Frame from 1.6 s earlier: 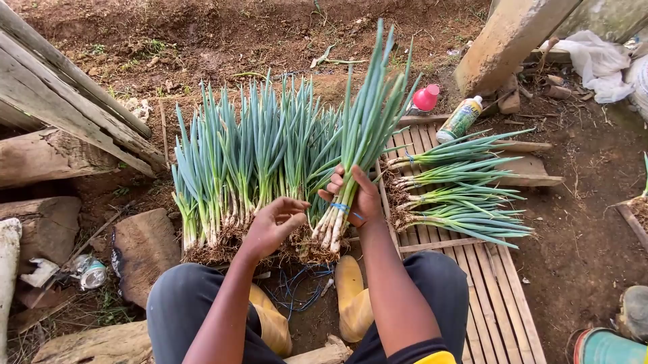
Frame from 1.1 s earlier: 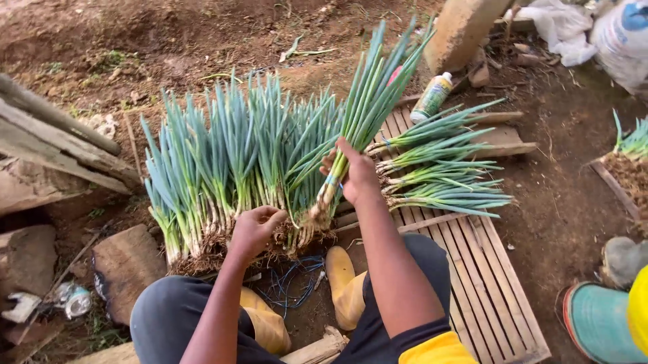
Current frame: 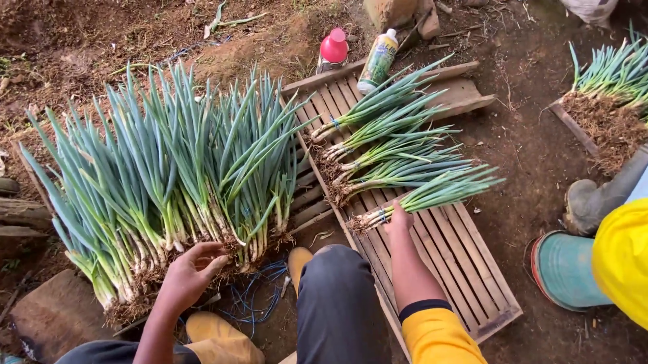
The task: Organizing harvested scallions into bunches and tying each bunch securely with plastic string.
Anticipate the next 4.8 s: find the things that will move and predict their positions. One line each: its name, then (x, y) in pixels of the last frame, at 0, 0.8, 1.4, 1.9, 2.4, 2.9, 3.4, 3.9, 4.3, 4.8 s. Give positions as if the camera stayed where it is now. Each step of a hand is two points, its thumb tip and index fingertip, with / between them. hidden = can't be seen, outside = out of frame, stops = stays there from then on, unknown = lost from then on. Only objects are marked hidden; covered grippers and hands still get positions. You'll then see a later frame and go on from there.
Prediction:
left hand: (224, 261)/(225, 249) (248, 243)/(247, 235) (330, 233)/(332, 226) (314, 233)/(315, 227) (249, 213)/(251, 206) (30, 236)/(28, 226) (67, 242)/(62, 237) (138, 235)/(128, 230) (164, 224)/(144, 221) (175, 224)/(149, 222)
right hand: (397, 202)/(399, 204) (384, 202)/(396, 207) (384, 202)/(397, 215) (394, 201)/(402, 210) (354, 164)/(373, 162) (186, 147)/(209, 123) (148, 177)/(175, 149) (169, 179)/(190, 150) stops

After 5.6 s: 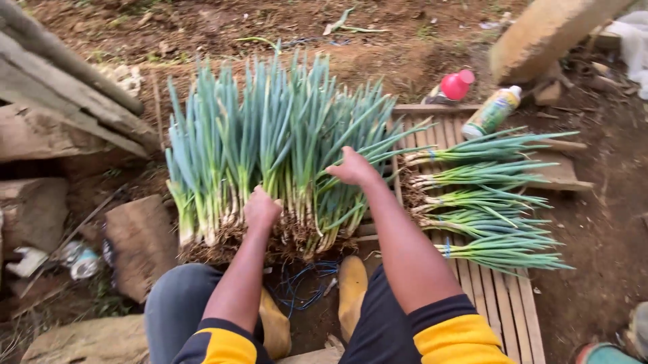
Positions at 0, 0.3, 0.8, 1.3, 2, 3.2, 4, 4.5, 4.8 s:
handful of thick scallions: (273, 136) (273, 136) (280, 135) (274, 141) (277, 140) (279, 150) (280, 157) (261, 172) (252, 167)
left hand: (279, 203)/(262, 196) (277, 196)/(264, 188) (277, 194)/(267, 179) (274, 199)/(259, 197) (284, 188)/(271, 194) (285, 200)/(278, 211) (272, 211)/(262, 219) (269, 203)/(271, 198) (269, 200)/(280, 174)
right hand: (329, 170)/(346, 152) (331, 178)/(341, 159) (332, 192)/(336, 176) (304, 206)/(321, 198) (303, 202)/(316, 192) (282, 182)/(281, 186) (277, 209)/(284, 196) (271, 243)/(268, 231) (273, 242)/(273, 235)

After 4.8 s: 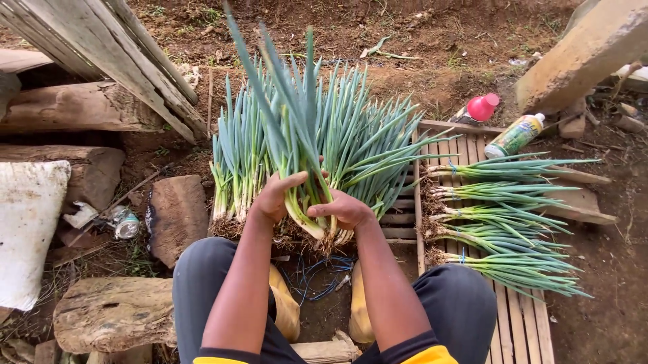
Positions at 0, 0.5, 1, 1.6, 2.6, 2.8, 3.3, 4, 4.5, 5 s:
handful of thick scallions: (294, 147) (278, 134) (291, 143) (294, 143) (296, 144) (285, 140) (281, 141) (269, 136) (252, 140) (275, 143)
left hand: (306, 174)/(316, 156) (314, 159)/(299, 168) (292, 148)/(294, 153) (303, 164)/(294, 168) (319, 178)/(311, 178) (312, 168)/(301, 169) (318, 173)/(317, 174) (299, 161)/(295, 148) (281, 153)/(278, 145) (296, 170)/(302, 151)
right hand: (304, 212)/(303, 209) (284, 207)/(314, 163) (299, 199)/(286, 176) (308, 181)/(306, 178) (307, 178)/(302, 184) (308, 175)/(310, 167) (316, 173)/(305, 168) (305, 191)/(307, 171) (345, 186)/(343, 184) (334, 212)/(337, 209)

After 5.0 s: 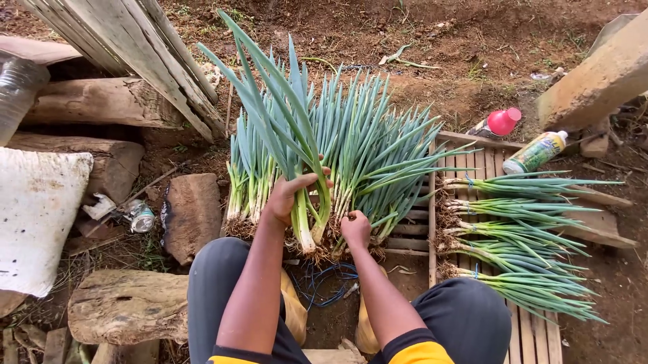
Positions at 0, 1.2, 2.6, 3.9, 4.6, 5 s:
handful of thick scallions: (294, 147) (295, 147) (267, 143) (262, 152) stops
left hand: (314, 175)/(319, 156) (328, 175)/(289, 163) (279, 169)/(241, 162) (315, 191)/(310, 185) (312, 196)/(303, 184) (318, 196)/(310, 188)
right hand: (345, 219)/(348, 215) (337, 177)/(330, 170) (356, 208)/(355, 204) (359, 212)/(355, 210) (357, 210)/(354, 208) (350, 208)/(348, 206)

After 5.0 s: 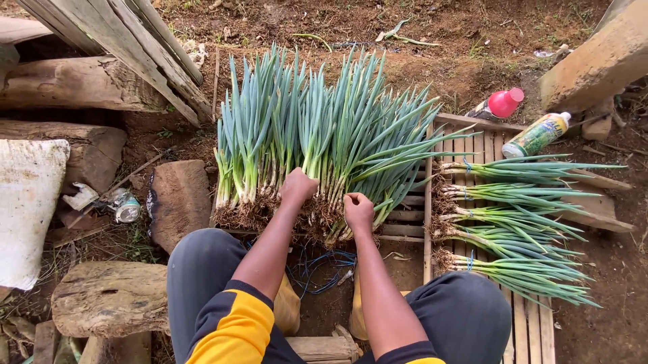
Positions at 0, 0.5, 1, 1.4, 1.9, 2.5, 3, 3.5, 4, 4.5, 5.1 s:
handful of long untied scallions: (315, 140) (321, 153) (386, 138) (419, 100) (440, 106) (435, 91) (434, 94) (421, 95) (450, 93) (431, 92) (394, 95)
pale scrap of scallion skin: hidden hidden hidden hidden hidden hidden hidden (322, 172) (190, 139) (133, 222) hidden
left hand: (311, 187)/(303, 179) (327, 199)/(317, 185) (331, 221)/(320, 193) (349, 207)/(342, 158) (361, 176)/(348, 158) (360, 182)/(358, 172) (354, 179)/(339, 168) (337, 168)/(342, 189) (216, 152)/(217, 149) (122, 224)/(120, 225) (345, 185)/(350, 169)
right hand: (343, 199)/(341, 197) (333, 184)/(322, 201) (357, 152)/(353, 155) (401, 96)/(389, 110) (406, 109)/(405, 125) (422, 122)/(394, 100) (401, 115)/(394, 92) (389, 116)/(391, 101) (419, 97)/(420, 103) (398, 106)/(396, 106) (370, 116)/(370, 120)

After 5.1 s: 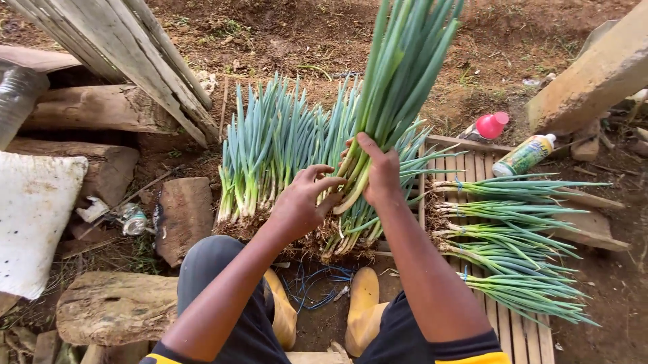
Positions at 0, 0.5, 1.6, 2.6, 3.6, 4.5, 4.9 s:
handful of long untied scallions: (386, 113) (374, 122) (410, 133) (424, 133) (394, 108) (287, 120) (268, 112)
left hand: (338, 195)/(343, 180) (334, 197)/(332, 193) (343, 190)/(349, 180) (363, 212)/(357, 211) (136, 232)/(129, 240) (314, 157)/(309, 149) (304, 146)/(270, 138)
right hand: (362, 132)/(362, 136) (348, 140)/(354, 139) (383, 145)/(395, 149) (409, 138)/(413, 146) (373, 132)/(368, 130) (325, 176)/(328, 148) (348, 202)/(348, 199)

